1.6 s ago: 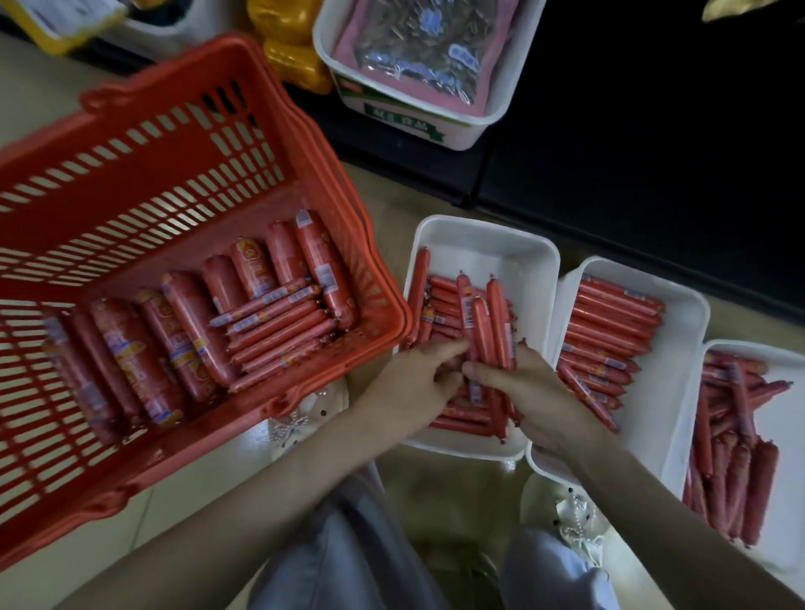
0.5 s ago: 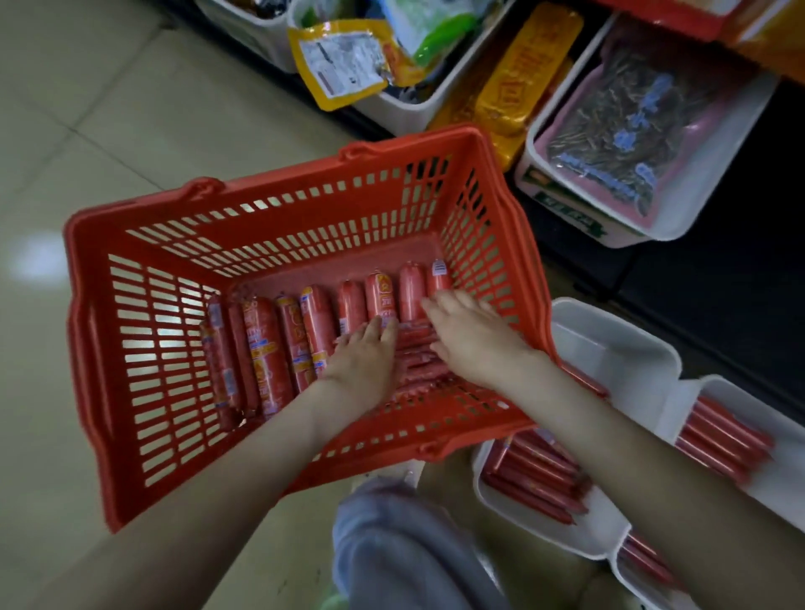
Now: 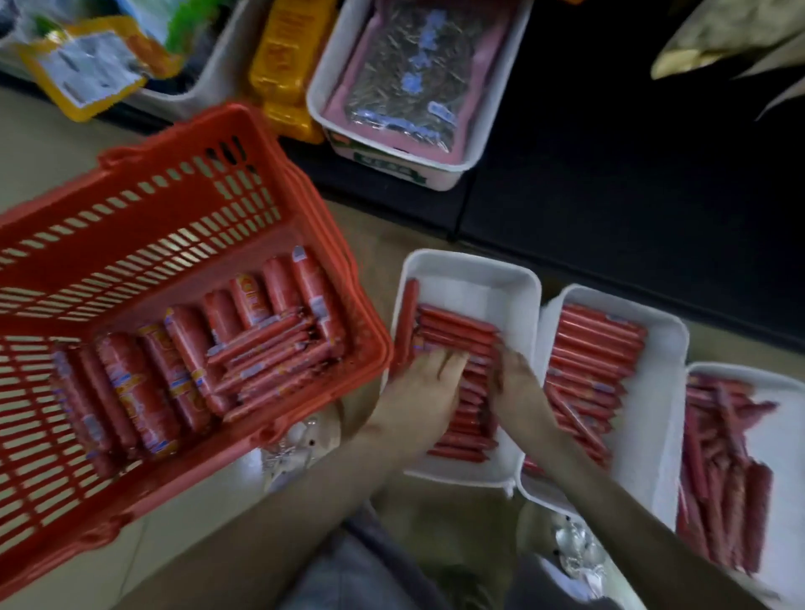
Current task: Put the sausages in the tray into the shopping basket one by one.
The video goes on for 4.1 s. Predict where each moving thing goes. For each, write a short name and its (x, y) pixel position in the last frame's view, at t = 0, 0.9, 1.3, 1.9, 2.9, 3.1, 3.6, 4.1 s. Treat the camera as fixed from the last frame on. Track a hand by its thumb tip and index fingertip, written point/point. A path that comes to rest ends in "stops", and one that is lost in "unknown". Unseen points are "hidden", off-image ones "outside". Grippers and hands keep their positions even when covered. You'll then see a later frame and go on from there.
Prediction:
bunch of thin red sausages: (473, 367) (460, 372) (504, 374) (253, 342) (250, 317) (250, 317) (250, 317) hidden
bunch of thin red sausages: (455, 327) (455, 327) (455, 327) (455, 327) (443, 329) (446, 342) (471, 318) outside
left hand: (451, 388)/(459, 356) (431, 407)/(443, 386) (473, 397)/(468, 356) (220, 374)/(209, 341) (408, 346)/(400, 308) (404, 344)/(399, 315) (428, 347)/(428, 338) outside
right hand: (494, 373)/(492, 342) (461, 402)/(461, 372) (482, 397)/(481, 337) (272, 350)/(249, 294) (452, 365)/(457, 320) (457, 368)/(458, 343) (461, 365)/(475, 342) outside

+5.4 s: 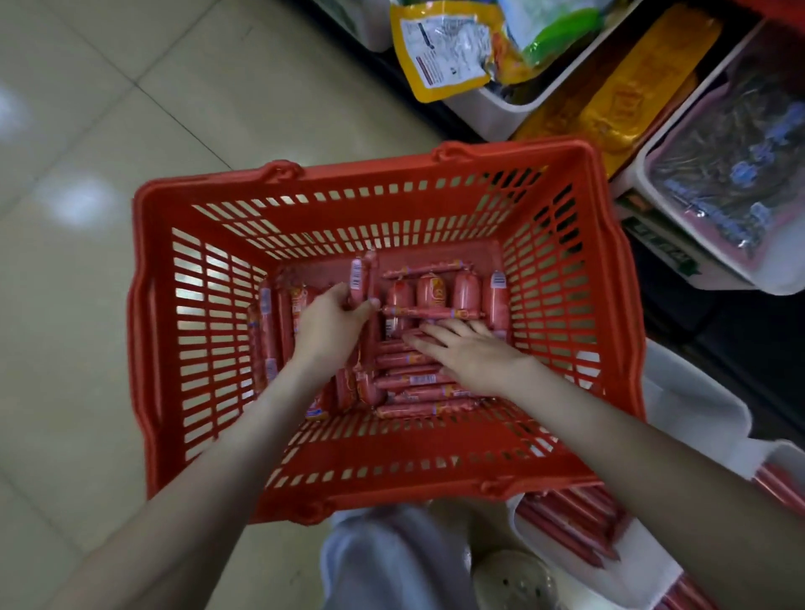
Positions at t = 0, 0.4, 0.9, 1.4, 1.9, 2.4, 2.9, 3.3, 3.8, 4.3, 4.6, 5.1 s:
bunch of thin red sausages: (364, 306) (453, 337) (463, 352) (463, 352) (463, 352) (463, 352) (463, 352) (463, 352) hidden hidden hidden hidden
red sausage with yellow label: (611, 395) (611, 395) (611, 395) (611, 395) (627, 421) (603, 433) (606, 444) (693, 472) (451, 340) (259, 331) (268, 339) (268, 339)
thin red sausage: (698, 546) (698, 546) (698, 546) (698, 546) (698, 546) (698, 546) (722, 498) (742, 458) (533, 323) (420, 308) (434, 279) (434, 279)
left hand: (374, 297)/(368, 300) (443, 343)/(440, 317) (453, 404)/(465, 323) (664, 442)/(669, 403) (588, 489)/(594, 457) (602, 456)/(602, 456) (602, 474)/(590, 458) (704, 505)/(694, 497) (481, 381)/(466, 382) (254, 360)/(248, 346) (306, 335)/(297, 294) (475, 333)/(460, 288)
right hand: (441, 360)/(406, 328) (503, 343)/(493, 314) (617, 392)/(617, 350) (571, 478)/(593, 425) (618, 485)/(601, 466) (626, 505)/(625, 469) (680, 500)/(667, 481) (737, 480)/(734, 482) (544, 356)/(550, 335) (421, 349)/(421, 315) (455, 340)/(421, 300) (511, 337)/(501, 288)

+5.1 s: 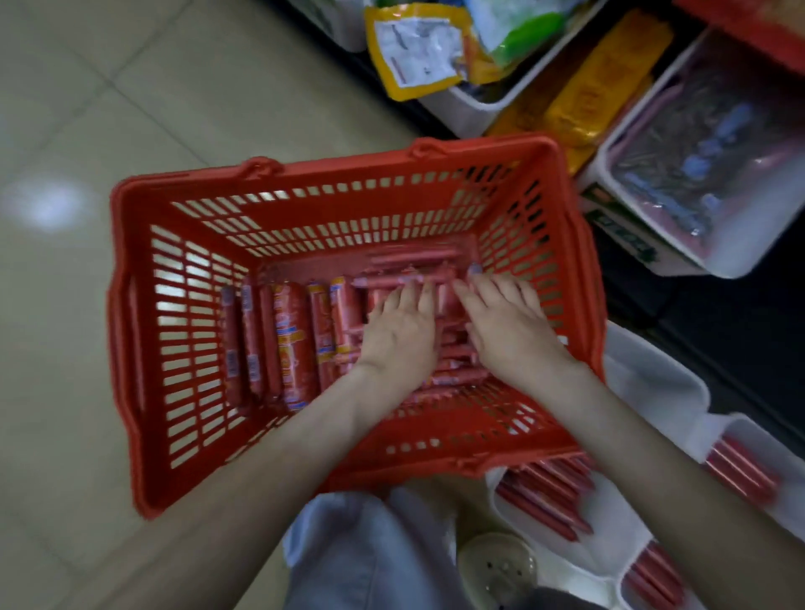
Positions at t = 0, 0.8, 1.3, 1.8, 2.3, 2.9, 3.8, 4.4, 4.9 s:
bunch of thin red sausages: hidden (552, 433) (605, 459) (710, 469) (521, 318) (389, 289) (401, 283) stops
bunch of thin red sausages: hidden hidden hidden hidden hidden hidden hidden (596, 441) (595, 424)
left hand: (447, 319)/(432, 277) (550, 463)/(557, 441) (613, 475)/(592, 468) (729, 458)/(733, 463) (484, 300)/(494, 311) (352, 307)/(366, 273) (584, 476)/(596, 458) (542, 444)/(560, 398) (562, 436)/(570, 417)
right hand: (481, 322)/(471, 275) (551, 480)/(561, 430) (595, 484)/(595, 473) (723, 494)/(682, 459) (536, 348)/(524, 330) (415, 309)/(408, 274) (525, 533)/(533, 486) (592, 449)/(590, 450) (590, 429)/(589, 419)

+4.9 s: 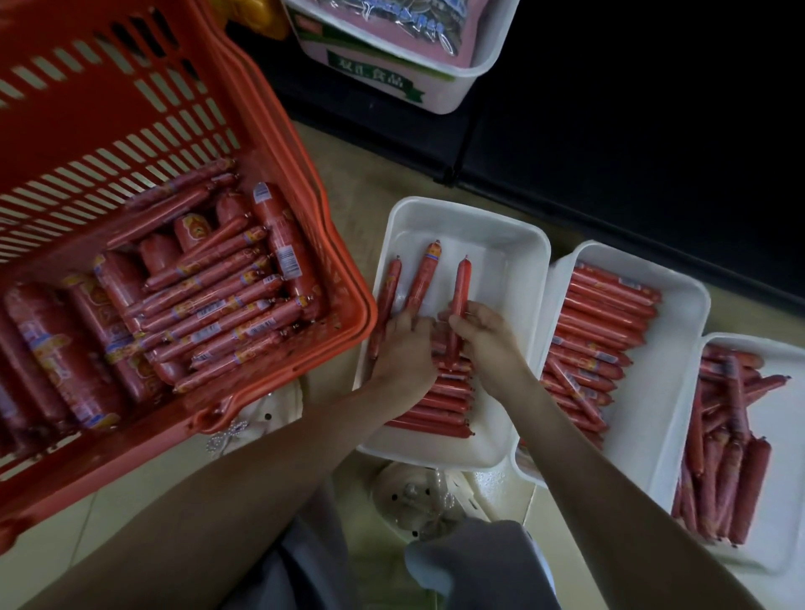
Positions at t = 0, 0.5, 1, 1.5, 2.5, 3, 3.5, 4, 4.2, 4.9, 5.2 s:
bunch of thin red sausages: (458, 312) (420, 326) (431, 346) (503, 329) (187, 254) (192, 262) stops
large bunch of thin red sausages: (435, 405) (435, 405) (435, 405) (435, 405) (435, 405) (435, 405) (415, 405) (459, 375) (448, 367) (450, 368) (462, 366)
left hand: (424, 338)/(433, 314) (421, 332)/(422, 328) (423, 351)/(427, 351) (472, 319)/(492, 318) (176, 292)/(158, 247) (429, 351)/(453, 304) (405, 386)/(407, 371) (454, 366)/(434, 362) (449, 357)/(447, 341) (440, 378)/(442, 352) (453, 382)/(457, 350)
right hand: (449, 319)/(444, 309) (441, 365)/(443, 324) (449, 361)/(447, 362) (478, 345)/(467, 326) (239, 273)/(181, 213) (439, 310)/(450, 269) (421, 429)/(421, 368) (437, 380)/(434, 379) (437, 374)/(424, 361) (448, 371)/(431, 356) (455, 374)/(445, 353)

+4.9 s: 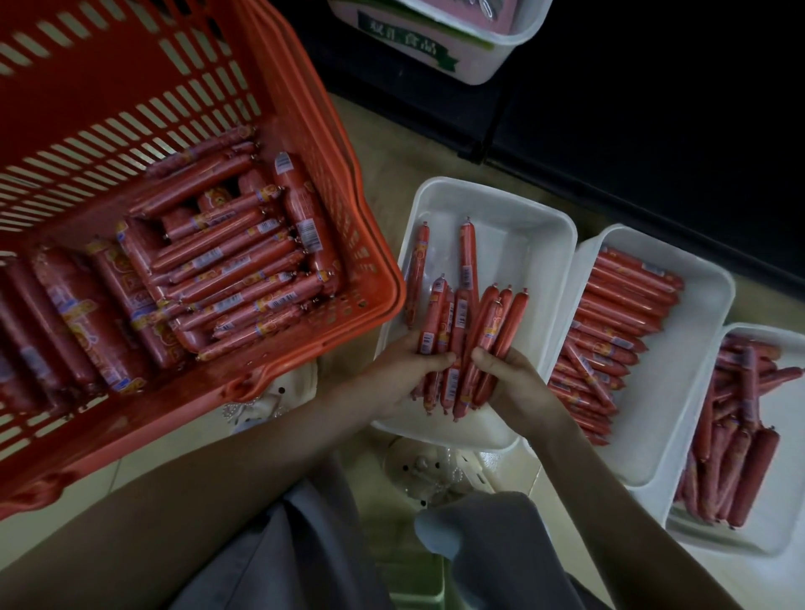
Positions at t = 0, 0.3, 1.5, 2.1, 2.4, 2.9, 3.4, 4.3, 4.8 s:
large bunch of thin red sausages: (468, 348) (481, 346) (70, 242) (41, 234) (47, 226) (190, 234) (210, 235) stops
small bunch of red sausages: hidden hidden hidden hidden hidden hidden hidden (459, 308) (469, 269)
left hand: (458, 357)/(462, 332) (472, 362)/(478, 331) outside (58, 265)/(56, 240) (49, 249)/(47, 229) (198, 249)/(183, 198) (195, 251)/(156, 204) (404, 359)/(400, 350) (419, 319)/(434, 278)
right hand: (469, 351)/(450, 335) (477, 355)/(465, 333) (143, 214)/(126, 172) (219, 223)/(178, 193) (220, 259)/(175, 212) (202, 257)/(133, 167) (226, 231)/(204, 175) (442, 356)/(446, 335) (468, 300)/(473, 299)

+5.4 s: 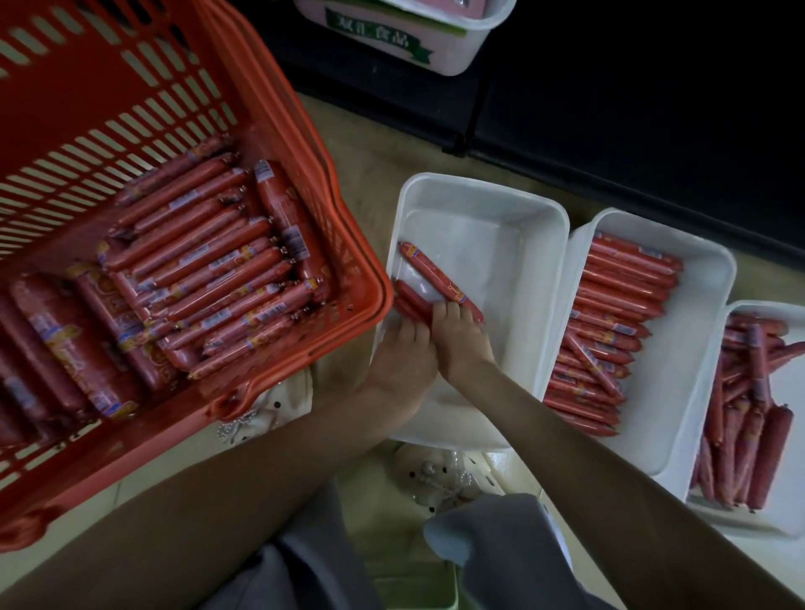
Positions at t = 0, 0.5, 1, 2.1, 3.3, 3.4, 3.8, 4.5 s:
small bunch of red sausages: (418, 306) (495, 325) (466, 309) (248, 235) (246, 235) (246, 235) (246, 235) hidden
red sausage with yellow label: (440, 280) (440, 280) (440, 280) (440, 280) (358, 115) (233, 86) outside outside
left hand: (422, 350)/(423, 340) (436, 360)/(421, 373) (405, 406)/(359, 329) (205, 270)/(169, 223) (205, 274)/(175, 219) (140, 245)/(144, 211) outside (48, 246)/(14, 193)
right hand: (444, 327)/(442, 309) (497, 309)/(479, 287) (378, 254)/(421, 278) (332, 175)/(330, 93) (399, 180)/(417, 134) (286, 175)/(300, 120) outside (137, 271)/(128, 206)

